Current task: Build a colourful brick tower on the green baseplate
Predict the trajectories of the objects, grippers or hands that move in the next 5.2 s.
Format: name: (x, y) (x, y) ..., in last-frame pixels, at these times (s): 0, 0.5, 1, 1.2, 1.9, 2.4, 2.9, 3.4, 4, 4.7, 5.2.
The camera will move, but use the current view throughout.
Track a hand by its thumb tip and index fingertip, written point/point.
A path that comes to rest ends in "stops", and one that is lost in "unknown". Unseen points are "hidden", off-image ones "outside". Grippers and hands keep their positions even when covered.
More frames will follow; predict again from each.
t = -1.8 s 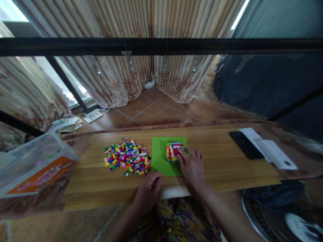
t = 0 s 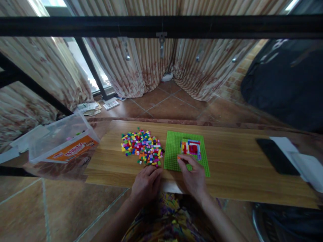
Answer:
small orange brick: (179, 157) (202, 146) (200, 143) (200, 142) (200, 142) (200, 143) hidden hidden hidden hidden hidden
small yellow brick: hidden hidden hidden hidden hidden hidden hidden hidden (160, 156) (178, 153) (202, 149)
right hand: (181, 160)/(178, 158) (204, 148)/(201, 147) (202, 146)/(198, 144) (202, 145)/(199, 143) (200, 144)/(201, 143) (201, 144)/(202, 142) (168, 159)/(163, 160) (162, 159)/(159, 161) (162, 157)/(160, 160) (180, 155)/(178, 154) (202, 149)/(202, 148)

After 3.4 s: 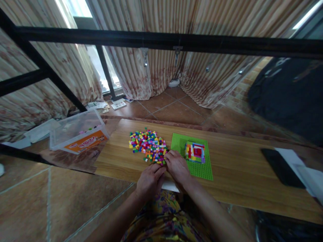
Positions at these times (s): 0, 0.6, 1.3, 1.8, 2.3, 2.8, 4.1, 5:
small yellow brick: hidden (165, 155) (183, 153) (206, 152) (205, 151) (203, 150) hidden hidden
right hand: (166, 159)/(164, 161) (167, 157)/(164, 159) (185, 155)/(182, 154) (206, 152)/(206, 152) (204, 151)/(205, 150) (203, 150)/(204, 149) (194, 152)/(193, 152) (187, 154)/(184, 154)

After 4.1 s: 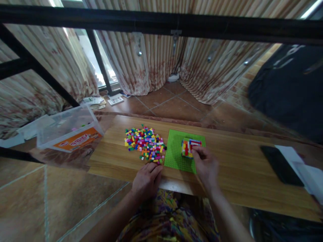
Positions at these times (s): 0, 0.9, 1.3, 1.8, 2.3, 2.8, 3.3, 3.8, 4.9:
small pale brick: hidden (182, 150) (203, 150) (204, 148) (202, 148) (202, 148) hidden hidden hidden
small dark brick: hidden hidden hidden hidden hidden hidden hidden (159, 162) (203, 151)
right hand: (192, 151)/(191, 150) (184, 153)/(181, 152) (205, 151)/(203, 151) (204, 148)/(200, 148) (202, 149)/(202, 148) (201, 148)/(201, 148) (189, 153)/(187, 152) (161, 163)/(159, 162) (203, 153)/(202, 151)

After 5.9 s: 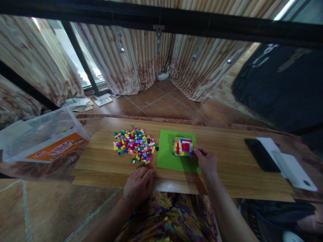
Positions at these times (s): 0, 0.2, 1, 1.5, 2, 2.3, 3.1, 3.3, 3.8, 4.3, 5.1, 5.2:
green baseplate with colourful brick tower: (179, 150) (179, 150) (179, 150) (180, 149) (189, 159) (183, 158) stops
small dark green brick: hidden hidden hidden hidden hidden hidden (155, 147) (156, 147) (191, 154) (197, 151) (195, 158) (194, 158)
right hand: (194, 148)/(192, 148) (194, 148)/(192, 148) (192, 146)/(193, 145) (177, 147)/(194, 136) (192, 159)/(190, 143) (188, 159)/(179, 143) (155, 146)/(154, 146) (158, 147)/(155, 148) (192, 155)/(192, 154) (200, 151)/(198, 150) (198, 158)/(194, 159) (196, 158)/(193, 159)

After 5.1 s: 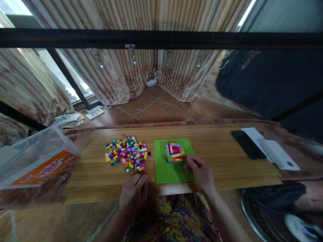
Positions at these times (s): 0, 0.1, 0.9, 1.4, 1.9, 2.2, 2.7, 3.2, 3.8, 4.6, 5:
small pink brick: hidden hidden hidden hidden hidden hidden hidden (143, 173) (167, 169) (184, 159) (186, 160)
left hand: (146, 181)/(149, 177) (146, 181)/(149, 177) (146, 181)/(149, 178) (146, 182)/(149, 178) (147, 181)/(149, 178) (147, 181)/(149, 178) (146, 182)/(149, 179) (137, 185)/(140, 183) (136, 183)/(140, 178) stops
right hand: (188, 158)/(186, 159) (186, 157)/(185, 159) (183, 157)/(183, 159) (183, 160)/(183, 159) (182, 158)/(184, 158) (181, 158)/(185, 156) (183, 158)/(187, 154) (146, 175)/(146, 173) (168, 171)/(166, 170) (185, 161)/(183, 156) (187, 160)/(185, 157)

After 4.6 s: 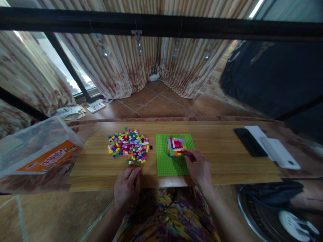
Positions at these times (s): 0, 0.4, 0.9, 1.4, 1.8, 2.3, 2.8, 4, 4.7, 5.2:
small reddish brick: hidden hidden hidden hidden hidden hidden (146, 163) (188, 153) (187, 153) hidden
right hand: (187, 155)/(185, 151) (188, 155)/(187, 152) (188, 155)/(185, 154) (188, 156)/(184, 155) (186, 156)/(183, 154) (147, 164)/(143, 165) (149, 165)/(146, 168) (188, 154)/(189, 153) (187, 154)/(189, 152) (187, 143)/(184, 140)

